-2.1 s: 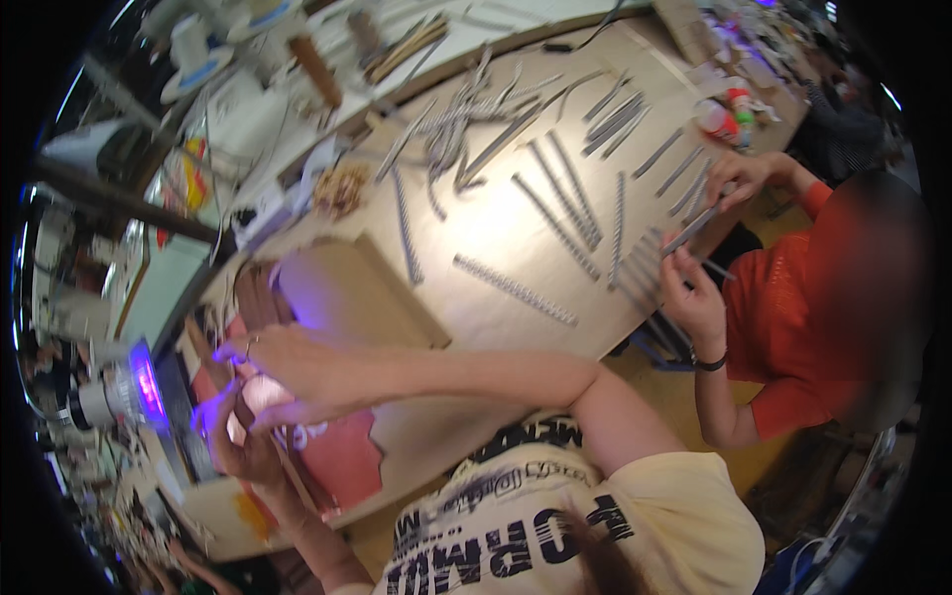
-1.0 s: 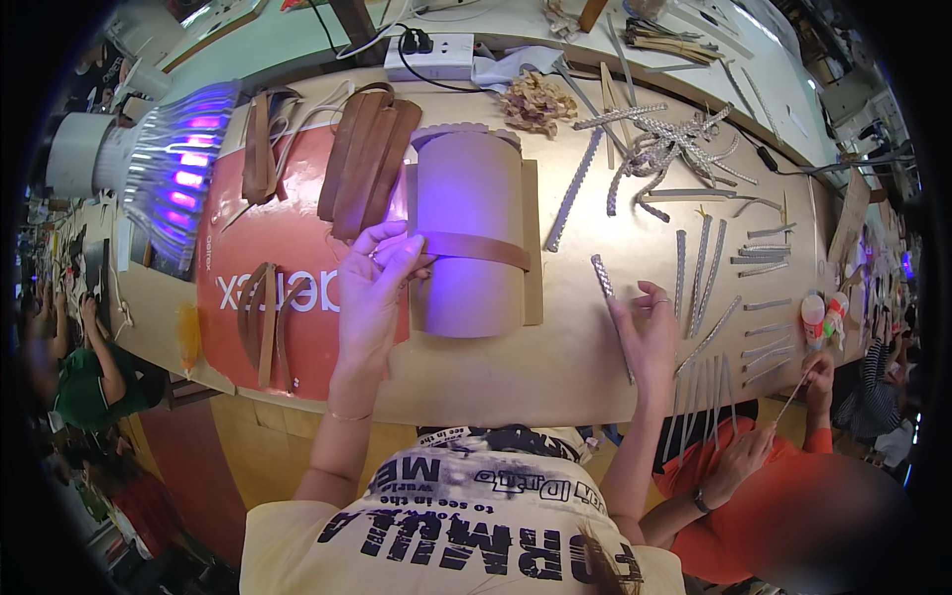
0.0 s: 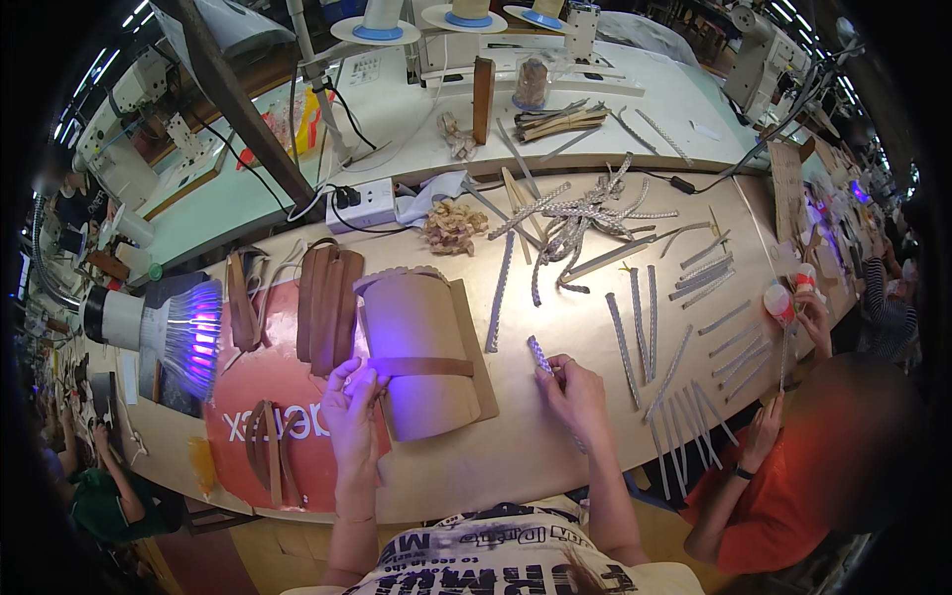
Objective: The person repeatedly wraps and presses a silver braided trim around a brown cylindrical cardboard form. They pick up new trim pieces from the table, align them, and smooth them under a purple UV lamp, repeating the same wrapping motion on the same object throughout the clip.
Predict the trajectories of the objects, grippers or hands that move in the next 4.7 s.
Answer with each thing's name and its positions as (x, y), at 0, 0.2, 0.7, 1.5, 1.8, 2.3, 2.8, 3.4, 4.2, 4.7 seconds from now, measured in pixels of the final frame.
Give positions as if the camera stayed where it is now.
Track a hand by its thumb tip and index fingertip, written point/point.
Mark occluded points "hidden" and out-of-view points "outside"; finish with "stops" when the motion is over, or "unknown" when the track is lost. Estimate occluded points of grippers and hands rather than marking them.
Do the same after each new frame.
brown leather strap: (422, 366) (422, 366) (422, 367) (387, 368) (381, 369) (391, 377) (398, 373) (399, 370) (399, 370) (431, 367)
silver braided trim strip: (550, 378) (543, 369) (489, 360) (356, 377) (334, 381) (352, 367) (353, 367) (307, 339) (349, 400) (443, 364)
left hand: (367, 374)/(355, 359) (366, 374)/(355, 360) (365, 377)/(355, 360) (388, 378)/(378, 354) (389, 379)/(381, 354) (391, 378)/(382, 355) (395, 383)/(380, 359) (335, 387)/(340, 354) (387, 390)/(379, 365) (403, 370)/(400, 366)
right hand: (542, 372)/(549, 370) (543, 368)/(547, 367) (504, 366)/(500, 368) (423, 332)/(402, 357) (417, 324)/(387, 352) (420, 363)/(426, 368) (418, 362)/(423, 371) (388, 234)/(411, 201) (468, 381)/(467, 349) (469, 368)/(480, 347)

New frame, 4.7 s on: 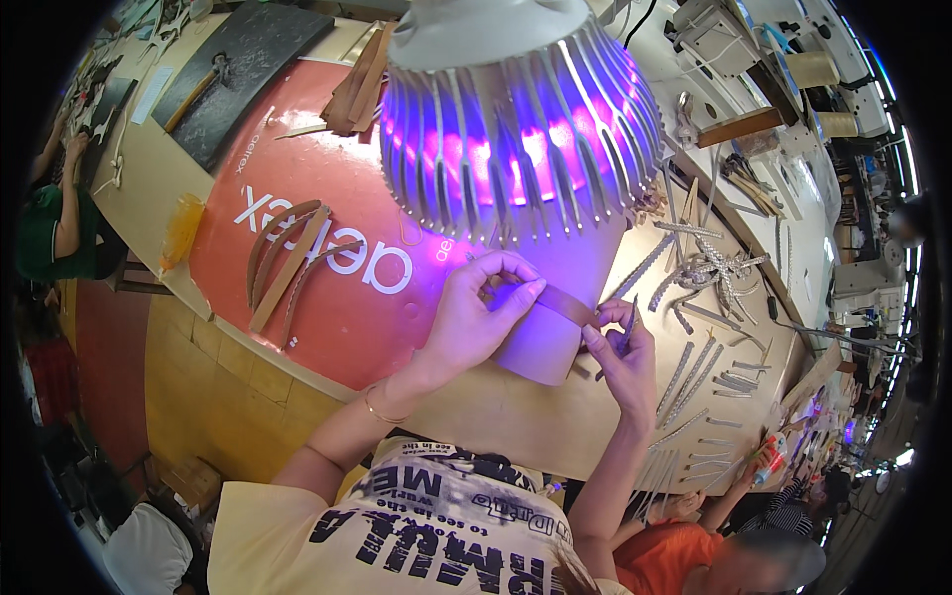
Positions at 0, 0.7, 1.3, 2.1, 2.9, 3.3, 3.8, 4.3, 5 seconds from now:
brown leather strap: (564, 305) (541, 299) hidden hidden hidden hidden hidden hidden hidden
silver braided trim strip: (625, 333) (550, 295) stops
left hand: (539, 289)/(536, 281) (524, 292)/(518, 250) (524, 288)/(514, 245) (516, 280)/(505, 243) (505, 281)/(486, 256) (448, 266)/(436, 252) (499, 287)/(487, 277) (496, 267)/(504, 285) (506, 272)/(511, 284)
right hand: (584, 326)/(599, 313) (567, 304)/(562, 307) (568, 297)/(563, 304) (567, 292)/(564, 307) (569, 288)/(581, 303) (567, 290)/(582, 305) (568, 286)/(584, 301) (573, 287)/(582, 302) (582, 285)/(595, 298)

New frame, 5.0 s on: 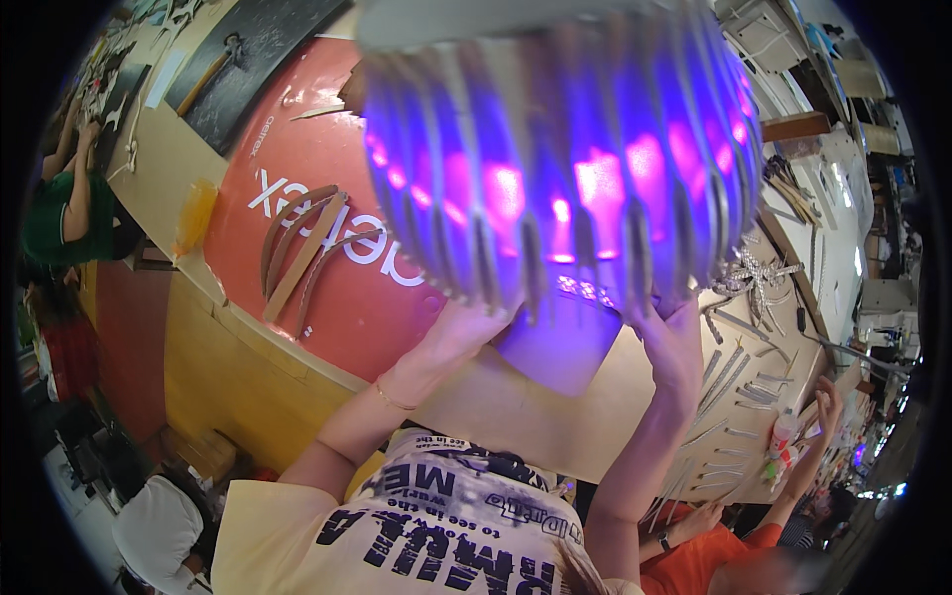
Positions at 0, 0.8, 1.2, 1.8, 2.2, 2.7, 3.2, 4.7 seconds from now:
silver braided trim strip: (585, 290) (594, 297) (590, 296) (612, 309) (586, 291) stops
left hand: (534, 268)/(539, 280) (550, 284)/(557, 287) (554, 306)/(557, 289) (558, 292)/(562, 278) (544, 294)/(554, 287) (532, 296)/(541, 282) (521, 297)/(532, 289) (524, 279)/(533, 279)
right hand: (614, 289)/(627, 305) (620, 291)/(631, 308) (613, 296)/(613, 307) (642, 315)/(631, 321) (597, 294)/(594, 293) (595, 292)/(596, 294) (594, 286)/(596, 288) (603, 298)/(634, 279)

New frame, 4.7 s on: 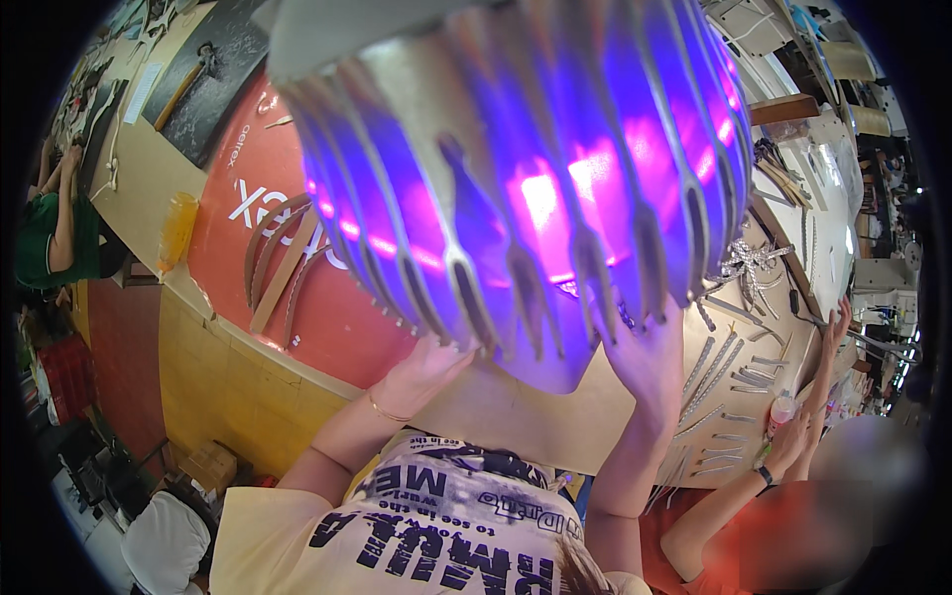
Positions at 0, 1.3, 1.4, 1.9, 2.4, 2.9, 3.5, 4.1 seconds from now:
brown leather strap: hidden (576, 302) (574, 301) (566, 300) (559, 298) (564, 281) (572, 286) (570, 287)
left hand: (509, 276)/(518, 275) (544, 336)/(556, 273) (543, 335)/(555, 273) (534, 330)/(545, 274) (521, 327)/(541, 272) (548, 369)/(571, 299) (552, 368)/(577, 307) (551, 370)/(577, 308)
right hand: (591, 293)/(622, 272) (609, 306)/(618, 313) (608, 305)/(614, 312) (597, 303)/(603, 319) (586, 303)/(598, 321) (588, 301)/(596, 319) (600, 303)/(610, 313) (602, 312)/(608, 325)

